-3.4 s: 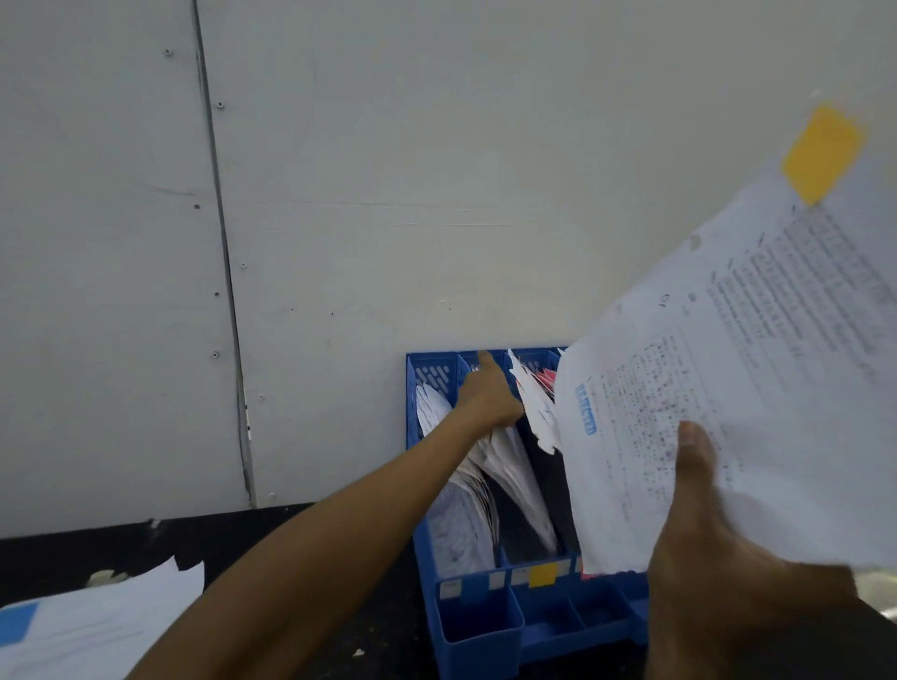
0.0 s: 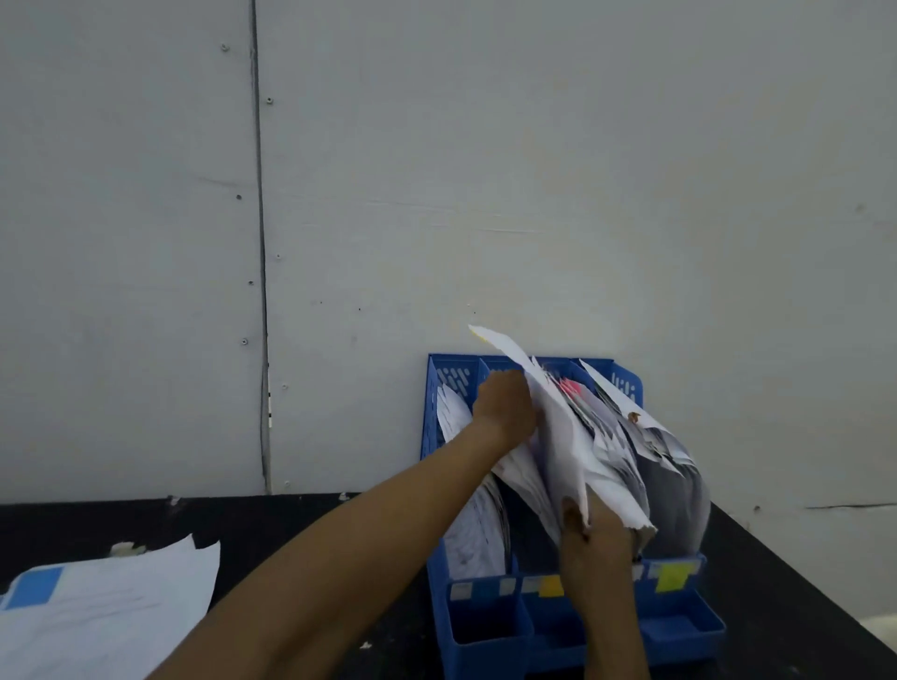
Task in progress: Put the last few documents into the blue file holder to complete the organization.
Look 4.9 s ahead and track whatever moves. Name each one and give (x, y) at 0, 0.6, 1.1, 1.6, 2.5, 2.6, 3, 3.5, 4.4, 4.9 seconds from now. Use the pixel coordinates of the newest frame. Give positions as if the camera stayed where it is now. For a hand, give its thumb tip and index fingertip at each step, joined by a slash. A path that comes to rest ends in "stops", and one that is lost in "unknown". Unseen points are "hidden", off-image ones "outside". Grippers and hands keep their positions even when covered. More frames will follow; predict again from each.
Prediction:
white sheet with yellow tab: (563, 439) (528, 440) (548, 447) (542, 451) (507, 422) stops
blue-tabbed sheet with blue stamp: (98, 624) (98, 624) (98, 624) (98, 624) (98, 624) (98, 624) outside outside (278, 557) (517, 405)
left hand: (518, 409)/(512, 399) (498, 382)/(504, 393) (513, 396)/(511, 389) (503, 382)/(507, 380) (142, 516)/(156, 501) (30, 595)/(45, 568) outside outside (219, 501)/(210, 469) (495, 389)/(498, 416)
right hand: (564, 494)/(558, 482) (541, 531)/(545, 500) (550, 506)/(547, 534) (554, 533)/(546, 538) (330, 505)/(328, 495) (215, 590)/(226, 587) outside/(159, 646) outside/(122, 677) (351, 518)/(361, 528) (512, 454)/(523, 451)

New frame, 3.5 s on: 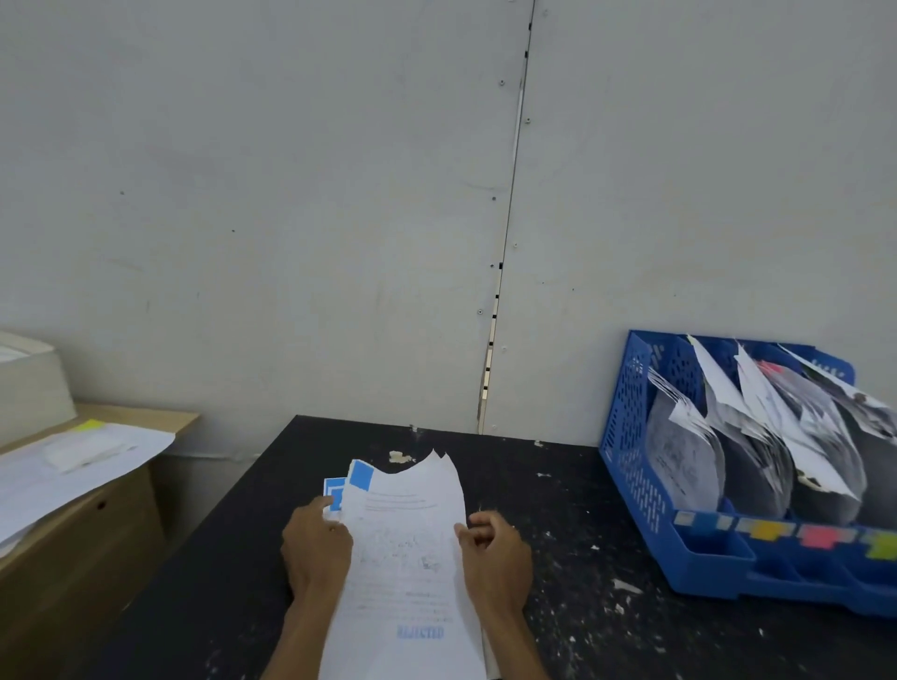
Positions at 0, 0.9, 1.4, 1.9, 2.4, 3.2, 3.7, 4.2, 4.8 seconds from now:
blue-tabbed sheet with blue stamp: (406, 568) (614, 451) (770, 372) (694, 402) (714, 429) (695, 440) stops
blue-tabbed sheet with torn edge: hidden (437, 524) (437, 524) (437, 524) (437, 524) (437, 524) (414, 558) (422, 552) (582, 421)
left hand: (334, 523)/(331, 506) (513, 421)/(497, 400) (739, 358)/(718, 385) (710, 360)/(661, 360) (717, 371)/(697, 387) (450, 456)/(445, 448) (358, 512)/(342, 498) (370, 506)/(350, 491) (561, 432)/(523, 403)
right hand: (457, 524)/(465, 522) (636, 440)/(642, 448) (770, 408)/(770, 409) (696, 460)/(700, 474) (703, 457)/(713, 477) (583, 432)/(585, 443) (446, 537)/(463, 512) (476, 502)/(471, 518) (644, 395)/(630, 414)

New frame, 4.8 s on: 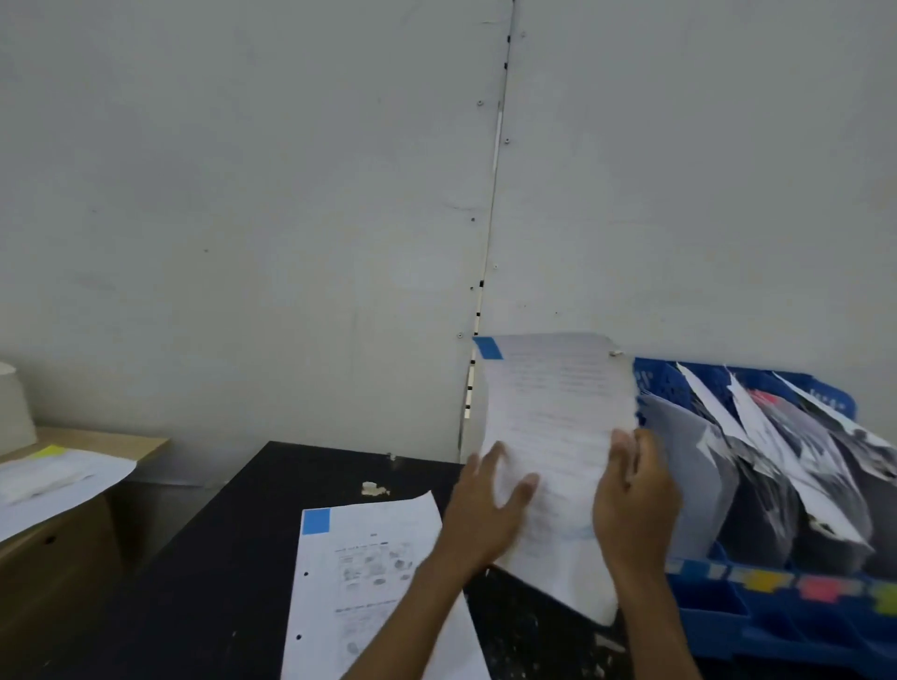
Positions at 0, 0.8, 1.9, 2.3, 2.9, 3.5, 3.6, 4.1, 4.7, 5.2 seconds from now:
blue-tabbed sheet with torn edge: (554, 463) (702, 439) (688, 442) (683, 451) (684, 481) (684, 481) (684, 481) hidden hidden hidden
blue-tabbed sheet with printed pictures: (371, 596) (371, 596) (371, 596) (371, 596) (394, 609) (399, 605) (407, 588) (682, 460) (682, 422) (692, 430)
left hand: (536, 471)/(500, 436) (734, 413)/(666, 407) (740, 425)/(693, 396) (733, 450)/(711, 410) (367, 530)/(345, 513) (347, 559)/(328, 535) (361, 555)/(345, 532) (690, 441)/(645, 412) (722, 405)/(679, 396) (729, 414)/(678, 373)
right hand: (623, 433)/(609, 455) (706, 498)/(700, 519) (714, 507)/(701, 518) (705, 521)/(698, 528) (486, 512)/(499, 518) (434, 574)/(440, 571) (442, 552)/(447, 555) (745, 440)/(741, 454) (716, 498)/(705, 511) (719, 477)/(714, 488)

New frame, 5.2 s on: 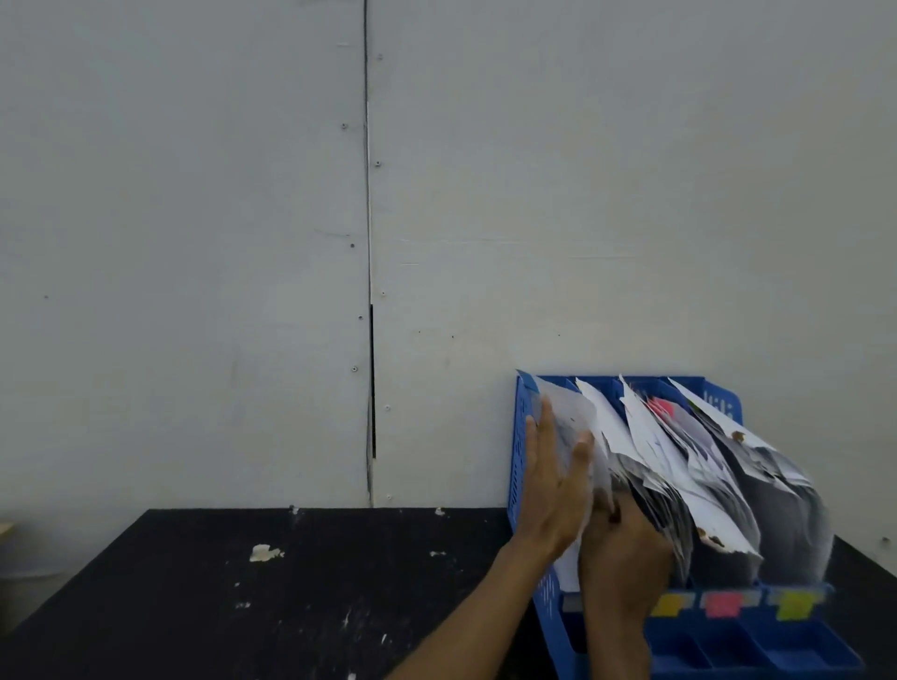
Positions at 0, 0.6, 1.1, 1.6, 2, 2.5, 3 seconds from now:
blue-tabbed sheet with printed pictures: (577, 449) (578, 444) (584, 477) (589, 494) (588, 500) (583, 499) (579, 498)
left hand: (594, 432)/(549, 392) (596, 415)/(542, 377) (596, 403)/(543, 395) (599, 401)/(582, 377) (570, 438)/(559, 434) (561, 440)/(545, 392) (552, 439)/(547, 392)
right hand: (601, 498)/(600, 509) (590, 497)/(593, 530) (609, 524)/(610, 538) (604, 533)/(604, 551) (604, 523)/(605, 547) (606, 516)/(599, 553) (596, 536)/(604, 557)

